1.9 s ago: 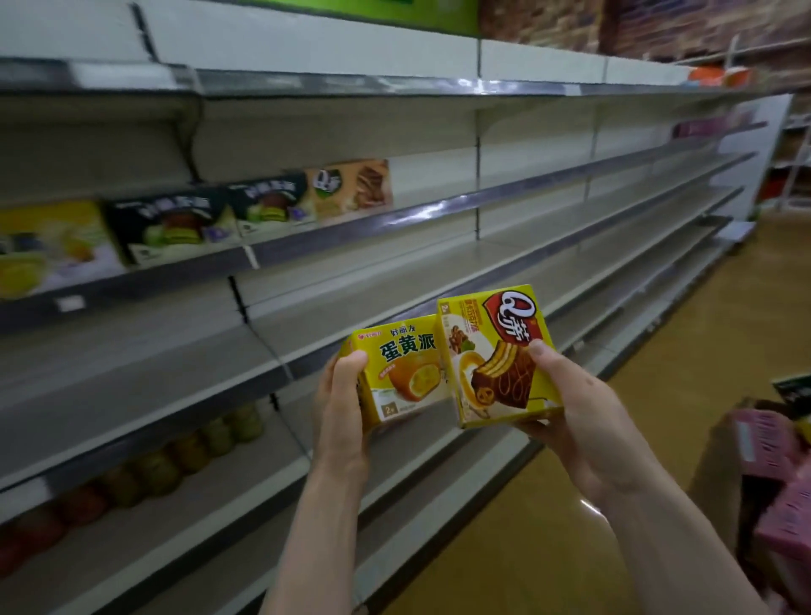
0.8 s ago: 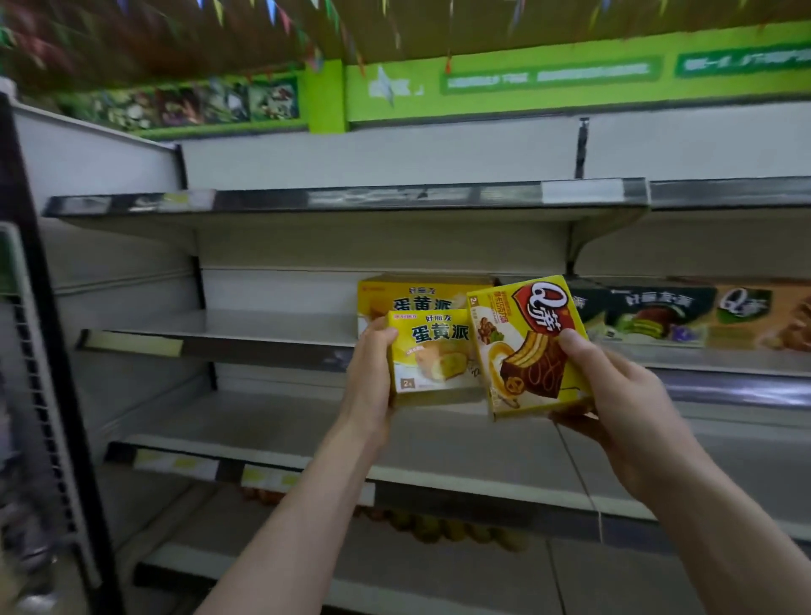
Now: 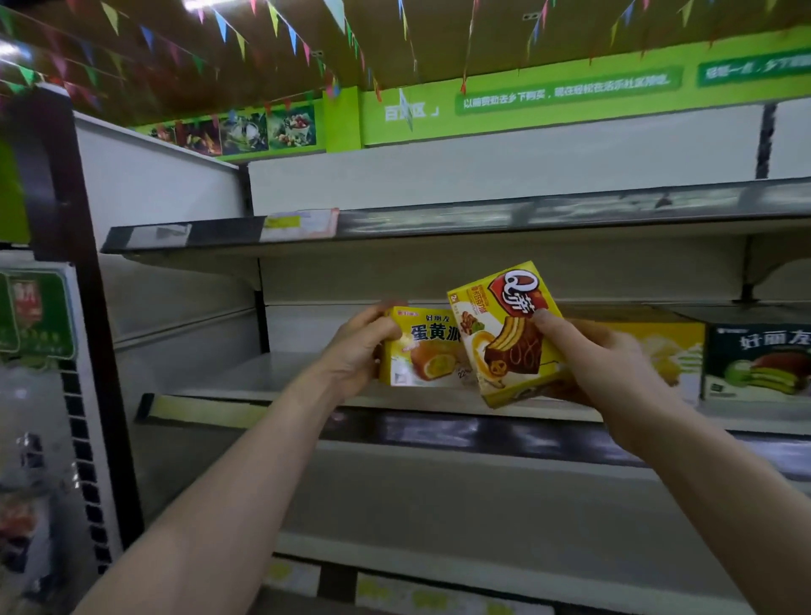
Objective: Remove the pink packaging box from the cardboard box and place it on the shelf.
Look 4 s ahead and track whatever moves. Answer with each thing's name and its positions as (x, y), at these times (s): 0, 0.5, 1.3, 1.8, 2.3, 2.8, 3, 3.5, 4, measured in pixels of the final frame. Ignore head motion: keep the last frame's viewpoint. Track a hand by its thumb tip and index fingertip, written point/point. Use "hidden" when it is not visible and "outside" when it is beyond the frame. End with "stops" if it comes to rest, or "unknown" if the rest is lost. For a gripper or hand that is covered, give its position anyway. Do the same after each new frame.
small yellow egg-yolk pie box: (427, 346) (422, 349) (451, 346) (455, 332) stops
small yellow Q chocolate cake box: (509, 334) (475, 308) (475, 297) (429, 316) (421, 342) (413, 357) (404, 357) (407, 352) (411, 350)
left hand: (406, 340)/(414, 310) (399, 339)/(409, 320) (446, 338)/(446, 323) (394, 279)/(418, 324) (393, 347)/(404, 309) (398, 349)/(409, 341) (396, 339)/(402, 340) (380, 317)/(400, 337) (395, 332)/(392, 359)
right hand: (532, 312)/(525, 330) (477, 280)/(498, 292) (476, 267)/(503, 267) (421, 325)/(434, 277) (429, 345)/(445, 317) (414, 373)/(434, 346) (408, 379)/(417, 353) (423, 369)/(428, 337) (439, 354)/(436, 374)

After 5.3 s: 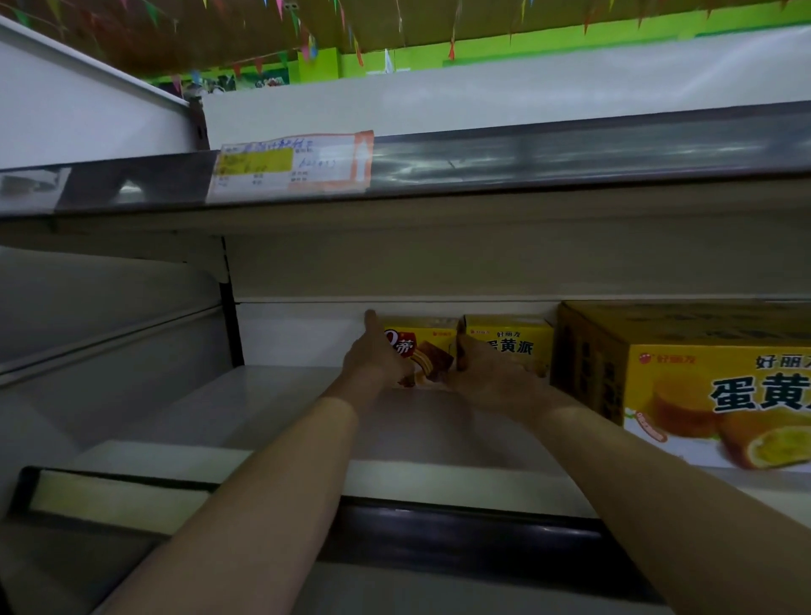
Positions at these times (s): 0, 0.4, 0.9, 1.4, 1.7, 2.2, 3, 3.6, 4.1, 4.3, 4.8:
left hand: (416, 369)/(366, 311) (426, 366)/(428, 312) (433, 360)/(448, 308) (455, 364)/(463, 324) (576, 408)/(577, 388) unknown
right hand: (428, 375)/(441, 358) (477, 392)/(470, 360) (471, 378)/(480, 348) (497, 403)/(491, 364) (634, 456)/(626, 432) unknown

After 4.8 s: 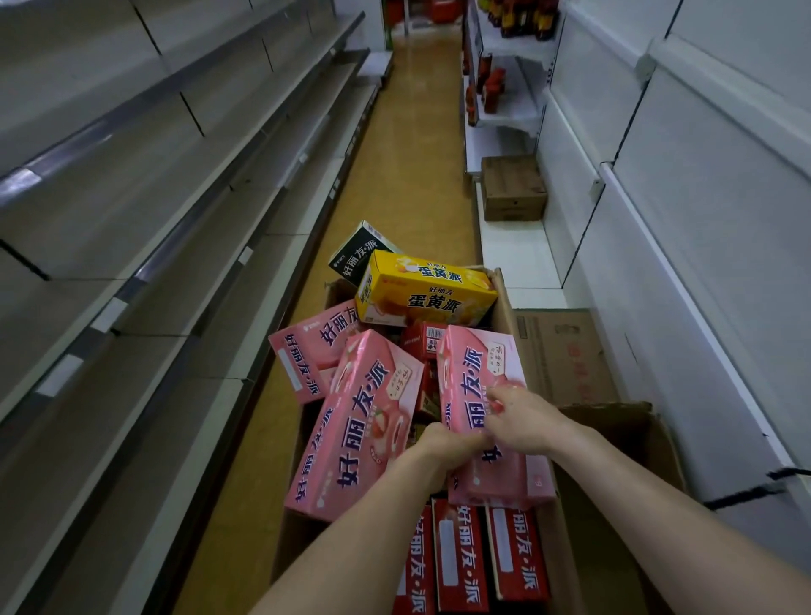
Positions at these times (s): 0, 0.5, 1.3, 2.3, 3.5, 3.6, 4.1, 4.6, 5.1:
pink strawberry pie box: (492, 413) (455, 408) (225, 331) hidden outside outside outside outside outside
left hand: (499, 438)/(475, 442) (446, 416)/(437, 420) (20, 347)/(99, 351) unknown
right hand: (487, 413)/(484, 400) (468, 364)/(488, 355) (278, 257)/(299, 276) unknown

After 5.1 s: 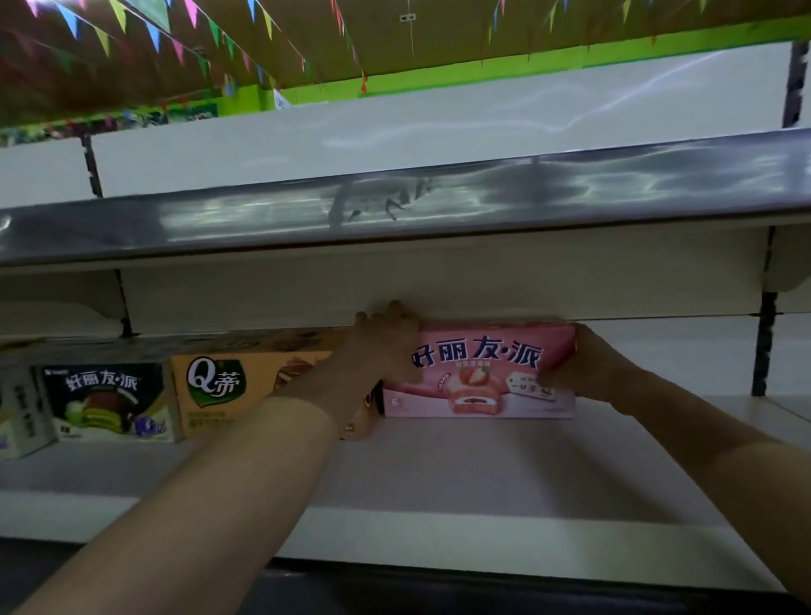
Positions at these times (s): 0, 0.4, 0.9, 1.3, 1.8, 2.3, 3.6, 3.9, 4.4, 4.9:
pink strawberry pie box: (479, 372) (467, 370) (471, 369) (520, 398) (520, 398) hidden hidden hidden hidden hidden
left hand: (418, 374)/(411, 327) (423, 380)/(424, 315) (424, 375)/(419, 318) (362, 373)/(351, 332) outside unknown
right hand: (531, 391)/(533, 345) (486, 364)/(487, 293) (457, 372)/(469, 315) (377, 398)/(362, 369) outside unknown

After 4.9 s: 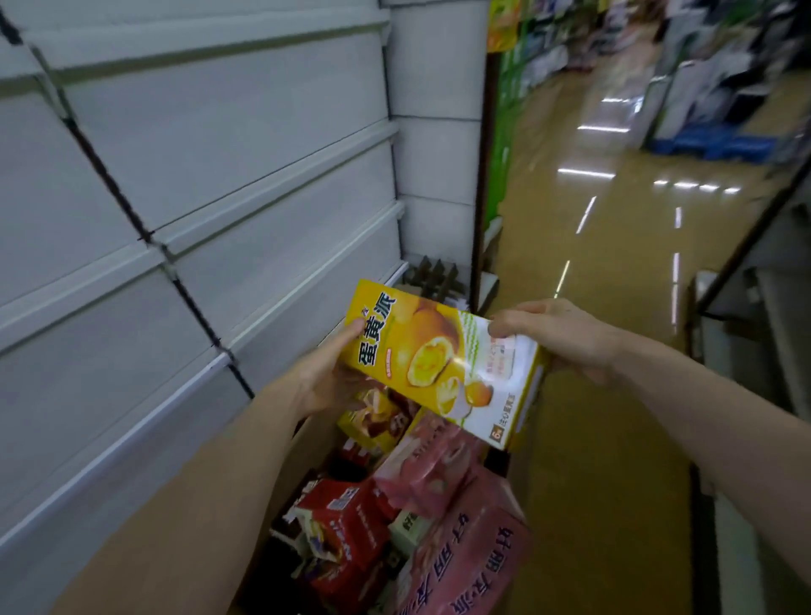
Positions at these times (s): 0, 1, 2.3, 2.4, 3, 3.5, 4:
large yellow egg-yolk pie box: (441, 363) outside outside outside outside outside outside
left hand: (367, 324)/(379, 352) outside outside outside outside outside outside
right hand: (487, 334)/(485, 341) outside outside outside outside outside outside

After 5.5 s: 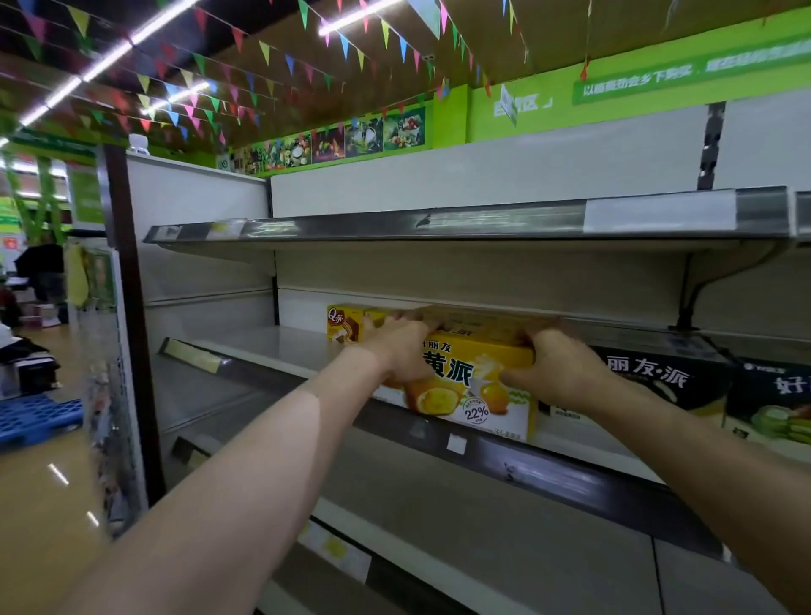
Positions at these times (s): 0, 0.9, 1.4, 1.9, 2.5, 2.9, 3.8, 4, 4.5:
left hand: (431, 371)/(443, 315) (445, 394)/(431, 318) (454, 389)/(439, 317) (402, 394)/(381, 362) outside unknown
right hand: (495, 377)/(508, 362) (473, 381)/(467, 330) (468, 387)/(453, 319) (438, 393)/(417, 358) outside unknown

